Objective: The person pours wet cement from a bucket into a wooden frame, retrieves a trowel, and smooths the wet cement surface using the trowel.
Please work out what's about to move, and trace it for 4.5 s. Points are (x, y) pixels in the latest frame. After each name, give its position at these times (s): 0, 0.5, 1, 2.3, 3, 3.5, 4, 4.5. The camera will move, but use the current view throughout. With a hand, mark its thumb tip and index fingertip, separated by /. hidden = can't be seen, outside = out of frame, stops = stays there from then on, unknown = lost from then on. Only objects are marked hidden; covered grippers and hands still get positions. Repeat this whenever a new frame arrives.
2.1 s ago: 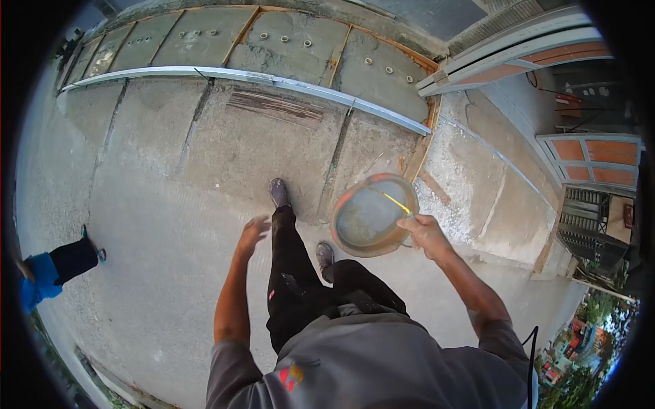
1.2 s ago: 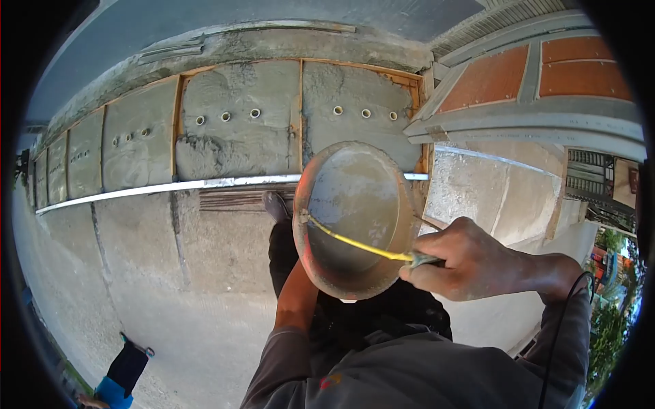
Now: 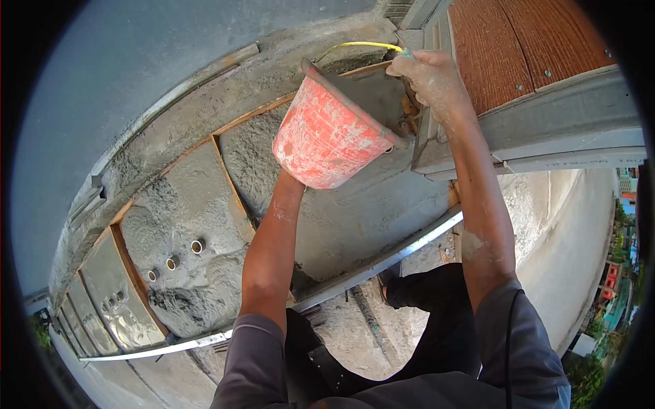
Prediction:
red plastic bucket with yellow handle: (330, 131) (313, 139) (287, 185) (290, 293) (317, 256) (332, 255) (319, 257) (326, 257)
left hand: (298, 112)/(313, 102) (270, 123)/(282, 109) (222, 185)/(225, 151) (248, 305)/(261, 287) (256, 279)/(256, 271) (282, 269)/(266, 261) (273, 266)/(252, 260) (286, 264)/(259, 252)
right hand: (391, 63)/(397, 72) (356, 77)/(360, 84) (310, 236)/(346, 248) (345, 292)/(360, 302) (392, 232)/(402, 249) (405, 239)/(415, 258) (395, 240)/(404, 262) (411, 245)/(414, 266)

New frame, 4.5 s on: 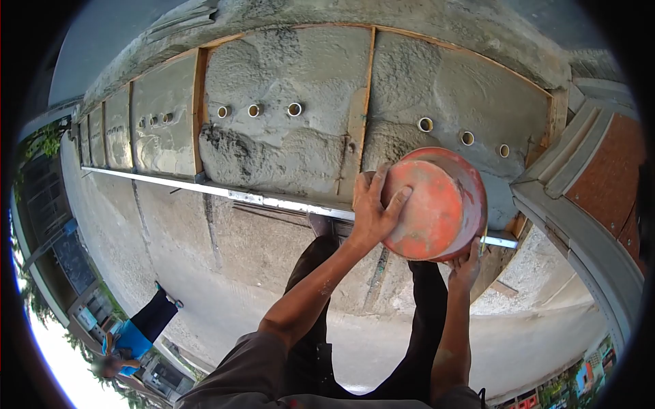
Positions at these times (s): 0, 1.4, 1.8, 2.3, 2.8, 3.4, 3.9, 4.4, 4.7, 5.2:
red plastic bucket with yellow handle: (432, 204) (284, 40) (320, 193) (375, 369) (401, 366) (390, 352) stops
left hand: (408, 191)/(388, 163) outside (250, 121)/(287, 133) (223, 265)/(228, 258) (180, 363)/(183, 355) (182, 377)/(183, 367) (198, 365)/(204, 358) (183, 350)/(191, 343) (177, 345)/(185, 336) (193, 359)/(197, 350)
right hand: (480, 240)/(470, 255) (342, 47)/(338, 56) (416, 302)/(401, 342) (398, 377)/(392, 380) (408, 368)/(405, 369) (398, 358)/(397, 354) (387, 369)/(386, 367) (351, 387)/(355, 381) (361, 392)/(362, 389) (367, 394)/(364, 393)

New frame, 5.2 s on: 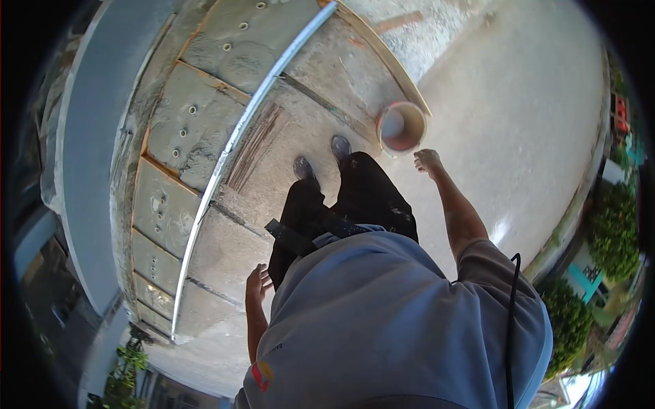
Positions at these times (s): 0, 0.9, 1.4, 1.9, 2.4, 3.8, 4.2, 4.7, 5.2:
red plastic bucket with yellow handle: (401, 128) (405, 125) (456, 146) (506, 118) (496, 22) hidden hidden hidden hidden
left hand: (258, 265)/(266, 265) (239, 267)/(243, 274) (262, 212)/(263, 222) (304, 38)/(301, 53) outside unknown
right hand: (414, 153)/(414, 156) (390, 153)/(392, 154) (470, 149)/(475, 154) (520, 122)/(520, 127) (514, 22)/(513, 25) unknown

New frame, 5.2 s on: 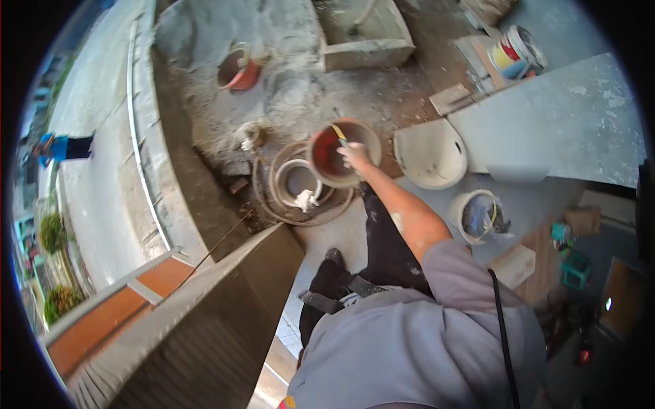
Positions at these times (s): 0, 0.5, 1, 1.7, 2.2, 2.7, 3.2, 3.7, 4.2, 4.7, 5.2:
red plastic bucket with yellow handle: (344, 153) (314, 126) (294, 104) (287, 93) (287, 93) (287, 93) (287, 93) (287, 93) hidden hidden hidden
steel trowel with wooden handle: (242, 64) (242, 64) (242, 64) (235, 70) (215, 53) (272, 99) (284, 226) (301, 315) (253, 360) (221, 343) (162, 337)
left hand: (300, 341)/(304, 344) (343, 331)/(349, 330) (349, 295)/(358, 301) (371, 221)/(387, 226) (384, 242)/(399, 242) (454, 282)/(461, 272) (432, 336)/(436, 329) (430, 356)/(432, 349) (348, 405)/(354, 403) outside (239, 399)/(244, 397)
right hand: (338, 150)/(343, 150) (303, 114)/(309, 117) (277, 91)/(282, 90) (234, 63)/(237, 61) (236, 46)/(234, 49) (289, 106)/(293, 104) (378, 209)/(380, 203) (310, 314)/(309, 310) (260, 363)/(260, 360) (224, 348)/(226, 347) (168, 343)/(169, 342)

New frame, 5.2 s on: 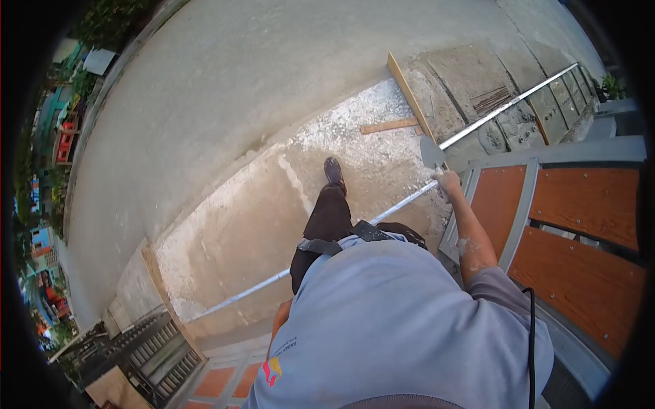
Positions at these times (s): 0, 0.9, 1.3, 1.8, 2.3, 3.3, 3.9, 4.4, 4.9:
steel trowel with wooden handle: (434, 157) (391, 66) (401, 34) (432, 39) (534, 40) (518, 85) (531, 106) (530, 107) (534, 113)
left hand: (295, 300)/(299, 303) (267, 61)/(265, 69) (298, 17)/(295, 24) outside outside (538, 45)/(535, 45) (536, 81)/(534, 85) (528, 79)/(527, 82) (528, 79)/(527, 84)
right hand: (433, 177)/(436, 184) (386, 72)/(388, 77) (393, 36)/(393, 39) (423, 36)/(420, 39) (522, 33)/(521, 38) (514, 78)/(511, 81) (529, 103)/(526, 106) (528, 107)/(526, 109) (531, 112)/(529, 114)

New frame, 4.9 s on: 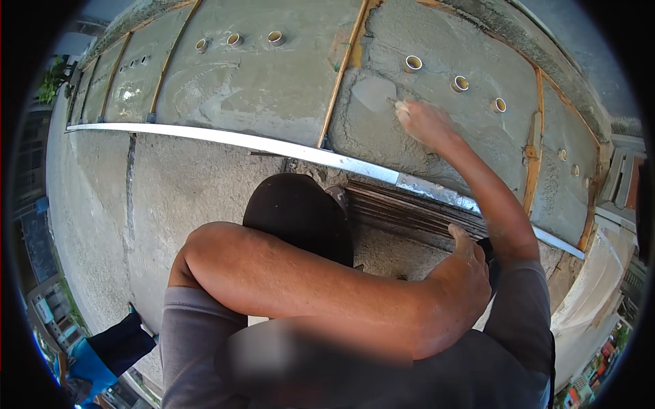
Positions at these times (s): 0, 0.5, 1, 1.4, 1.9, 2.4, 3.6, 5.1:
steel trowel with wooden handle: (378, 95) (445, 154) (425, 109) (411, 102) (385, 89) (374, 120) (442, 35) (376, 41)
left hand: (447, 300)/(456, 273) (455, 295)/(465, 267) (460, 294)/(468, 268) (444, 311)/(458, 280) (435, 306)/(442, 277) (406, 314)/(440, 281) (436, 284)/(441, 260) (424, 257)/(430, 235)
right hand: (401, 112)/(404, 111) (479, 175)/(479, 165) (441, 131)/(449, 137) (411, 122)/(411, 136) (400, 107)/(411, 122) (404, 136)/(407, 131) (445, 41)/(446, 52) (382, 48)/(395, 61)

